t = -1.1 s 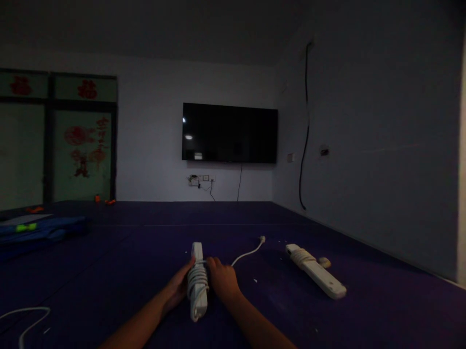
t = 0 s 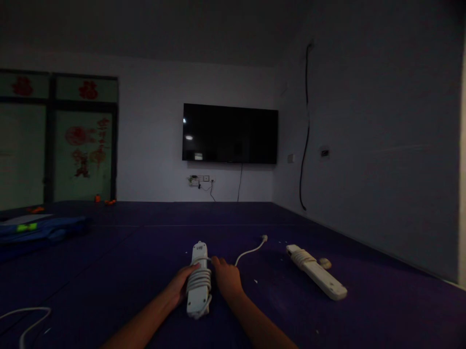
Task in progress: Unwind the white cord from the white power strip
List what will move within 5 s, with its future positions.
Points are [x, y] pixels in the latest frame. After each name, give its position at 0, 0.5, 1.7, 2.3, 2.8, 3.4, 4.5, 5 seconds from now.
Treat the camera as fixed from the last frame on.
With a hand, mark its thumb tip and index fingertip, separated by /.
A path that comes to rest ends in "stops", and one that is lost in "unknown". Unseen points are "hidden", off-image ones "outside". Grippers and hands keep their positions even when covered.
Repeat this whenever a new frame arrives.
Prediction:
left hand: [201, 266]/[204, 269] [201, 266]/[204, 268] [200, 264]/[206, 264] [200, 265]/[204, 261] [201, 265]/[207, 268] [202, 266]/[206, 267] [196, 258]/[202, 263] [197, 258]/[199, 267]

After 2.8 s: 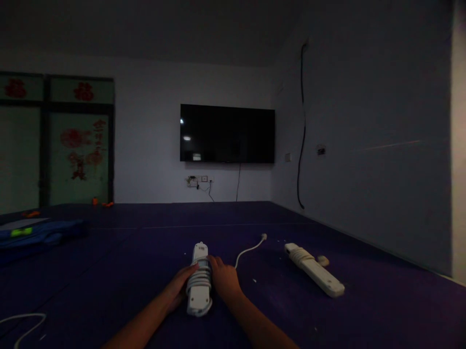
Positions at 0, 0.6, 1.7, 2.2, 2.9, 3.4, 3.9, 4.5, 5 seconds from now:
left hand: [200, 266]/[206, 268] [201, 267]/[205, 267] [194, 259]/[201, 264] [196, 259]/[198, 268] [198, 265]/[202, 266] [200, 270]/[201, 266] [198, 268]/[201, 267] [197, 266]/[203, 259] [201, 275]/[201, 258]
right hand: [214, 268]/[208, 260] [214, 267]/[209, 261] [213, 266]/[214, 267] [220, 266]/[214, 264] [225, 265]/[218, 261] [220, 265]/[216, 258] [215, 266]/[207, 257] [215, 267]/[211, 264] [213, 267]/[211, 266]

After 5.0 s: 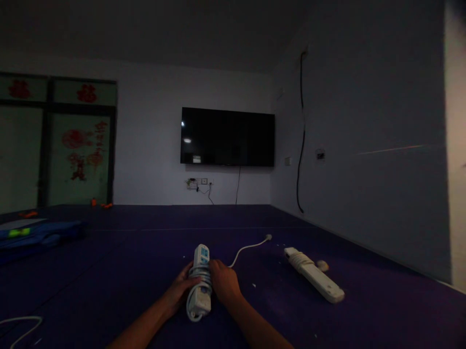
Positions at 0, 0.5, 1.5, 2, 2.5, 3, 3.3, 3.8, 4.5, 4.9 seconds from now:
left hand: [200, 279]/[199, 261] [199, 277]/[198, 263] [199, 269]/[204, 266] stops

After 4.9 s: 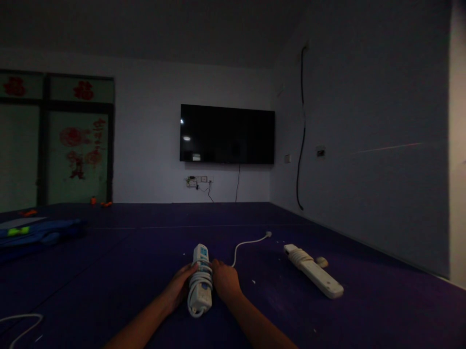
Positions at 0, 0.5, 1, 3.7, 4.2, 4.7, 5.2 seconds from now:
left hand: [199, 267]/[205, 265] [199, 267]/[205, 265] [199, 268]/[204, 267] [194, 258]/[197, 269] [194, 260]/[202, 263] [196, 266]/[200, 264] [201, 269]/[202, 262]
right hand: [212, 267]/[213, 270] [212, 266]/[213, 269] [212, 266]/[213, 270] [209, 266]/[207, 262] [212, 270]/[206, 260] [216, 268]/[213, 265] [218, 268]/[215, 267]

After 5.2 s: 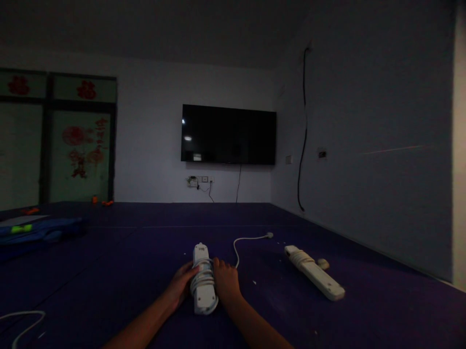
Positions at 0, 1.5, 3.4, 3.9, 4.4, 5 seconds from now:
left hand: [201, 269]/[202, 262] [197, 264]/[203, 266] [193, 258]/[200, 264] [199, 265]/[198, 257] [198, 266]/[196, 256] unknown
right hand: [219, 268]/[216, 267] [213, 264]/[214, 263] [214, 266]/[216, 268] [223, 267]/[218, 254] [211, 272]/[203, 261] [214, 269]/[211, 270]

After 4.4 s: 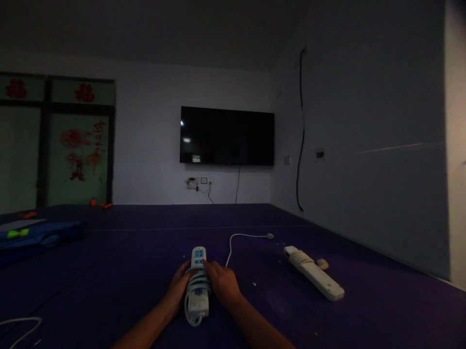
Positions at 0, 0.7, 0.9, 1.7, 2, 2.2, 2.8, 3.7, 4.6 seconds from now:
right hand: [211, 274]/[202, 263] [213, 272]/[210, 272] stops

